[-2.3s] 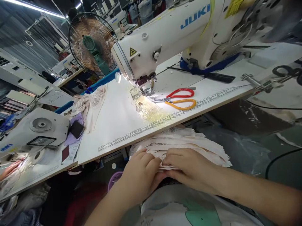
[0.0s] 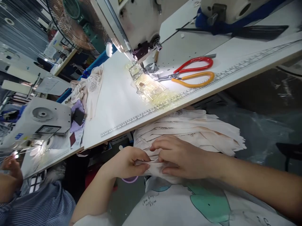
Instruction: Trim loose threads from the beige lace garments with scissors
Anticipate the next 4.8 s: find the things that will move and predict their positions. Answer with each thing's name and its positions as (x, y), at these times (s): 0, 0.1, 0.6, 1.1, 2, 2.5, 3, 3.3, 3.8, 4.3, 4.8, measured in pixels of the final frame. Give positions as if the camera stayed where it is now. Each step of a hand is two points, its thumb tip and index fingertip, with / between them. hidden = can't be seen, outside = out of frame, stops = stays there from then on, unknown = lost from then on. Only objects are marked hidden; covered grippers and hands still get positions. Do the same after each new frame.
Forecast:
beige lace garment: (157, 169) (156, 170) (170, 168) (177, 155) (179, 156) (177, 147) (173, 145) (173, 143) (180, 148) (172, 157) (172, 157)
left hand: (148, 166)/(151, 168) (148, 166)/(151, 169) (149, 167)/(151, 167) (149, 160)/(155, 163) (156, 151)/(156, 151) (156, 143)/(158, 142) (153, 142)/(155, 143) (152, 140)/(153, 143) (164, 146)/(165, 150) (170, 155)/(169, 155) (172, 153)/(172, 156)
right hand: (166, 168)/(166, 165) (164, 168)/(167, 169) (187, 157)/(194, 161) (200, 141)/(204, 141) (219, 141)/(220, 133) (210, 130)/(212, 123) (208, 125)/(210, 120) (208, 123)/(207, 118) (197, 141)/(189, 130) (177, 154)/(175, 157) (175, 151)/(175, 157)

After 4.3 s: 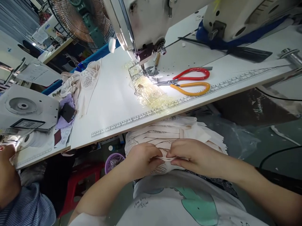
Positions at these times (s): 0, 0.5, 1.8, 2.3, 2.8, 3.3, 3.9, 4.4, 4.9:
beige lace garment: (165, 163) (165, 163) (157, 168) (154, 167) (157, 168) (164, 165) (157, 165) stops
left hand: (163, 160)/(162, 161) (165, 159)/(165, 162) (139, 157)/(138, 156) (139, 162)/(135, 158) (140, 162)/(141, 163) (156, 158)/(154, 157) (157, 158)/(152, 157) (154, 154)/(151, 159) (157, 157)/(152, 157)
right hand: (171, 160)/(168, 163) (169, 157)/(168, 163) (174, 163)/(170, 166) (174, 162)/(167, 162) (179, 164)/(173, 167) (175, 163)/(168, 159) (161, 154)/(164, 162) (161, 151)/(155, 154) (156, 151)/(154, 155)

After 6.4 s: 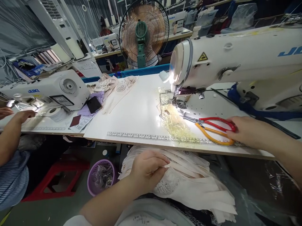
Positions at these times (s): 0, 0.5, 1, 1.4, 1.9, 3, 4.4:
scissors with red and orange handles: (209, 127) (209, 128) (214, 167) (214, 184) (216, 186) (214, 188) (186, 192)
beige lace garment: (184, 188) (183, 189) (180, 185) (178, 183) (182, 187) (181, 190) (165, 188)
left hand: (167, 167)/(171, 171) (168, 168)/(165, 172) (169, 167)/(165, 171) (173, 168)/(169, 172) (171, 171)/(171, 172) (174, 176)/(169, 176) (145, 166)/(150, 166)
right hand: (225, 129)/(228, 126) (217, 131)/(221, 132) (208, 181)/(212, 165) (211, 210)/(207, 183) (213, 205)/(209, 184) (210, 199)/(218, 193) (177, 190)/(192, 193)

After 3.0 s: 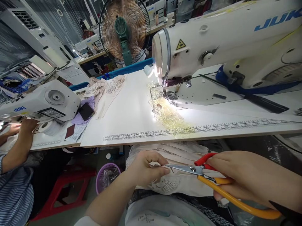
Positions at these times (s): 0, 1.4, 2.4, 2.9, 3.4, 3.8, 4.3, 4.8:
scissors with red and orange handles: (211, 176) (183, 184) hidden hidden (186, 192) (185, 194) (188, 192) (192, 187)
beige lace garment: (179, 185) (165, 185) (161, 182) (159, 183) (160, 184) (158, 182) (166, 184) (169, 185)
left hand: (171, 171)/(167, 172) (142, 167)/(146, 166) (153, 168)/(147, 169) (155, 175)/(144, 168) (152, 175)/(146, 170) (153, 173)/(147, 171) (159, 171)/(154, 175) (156, 176)/(159, 181)
right hand: (211, 187)/(217, 180) (177, 185)/(192, 184) unknown

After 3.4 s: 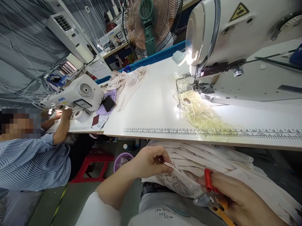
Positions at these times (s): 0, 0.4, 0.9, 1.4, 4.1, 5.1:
scissors with red and orange handles: (215, 201) (213, 202) (216, 201) (219, 197) (251, 199) (257, 218)
beige lace garment: (182, 183) (181, 182) (190, 186) (193, 188) (197, 169) (203, 187)
left hand: (174, 173)/(167, 166) (175, 171)/(169, 168) (183, 171)/(177, 174) (180, 176)/(183, 181) (180, 159)/(184, 155) (181, 170)/(176, 163)
right hand: (213, 188)/(207, 195) (215, 189)/(201, 192) (213, 192)/(201, 190) (217, 188)/(205, 183) (221, 185)/(221, 184) (223, 200)/(231, 210)

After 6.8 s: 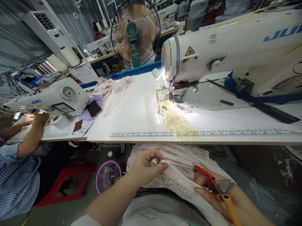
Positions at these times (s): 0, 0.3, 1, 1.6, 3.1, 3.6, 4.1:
scissors with red and orange handles: (218, 190) (215, 176) (211, 151) (205, 124) stops
beige lace garment: (182, 185) (185, 190) (197, 186) (185, 180) (172, 176) (175, 169) (171, 167)
left hand: (169, 165)/(163, 164) (179, 166)/(169, 165) (166, 162)/(160, 160) (159, 159)/(157, 158) (160, 167)/(158, 168) (157, 172)/(151, 170) (150, 167)/(154, 169)

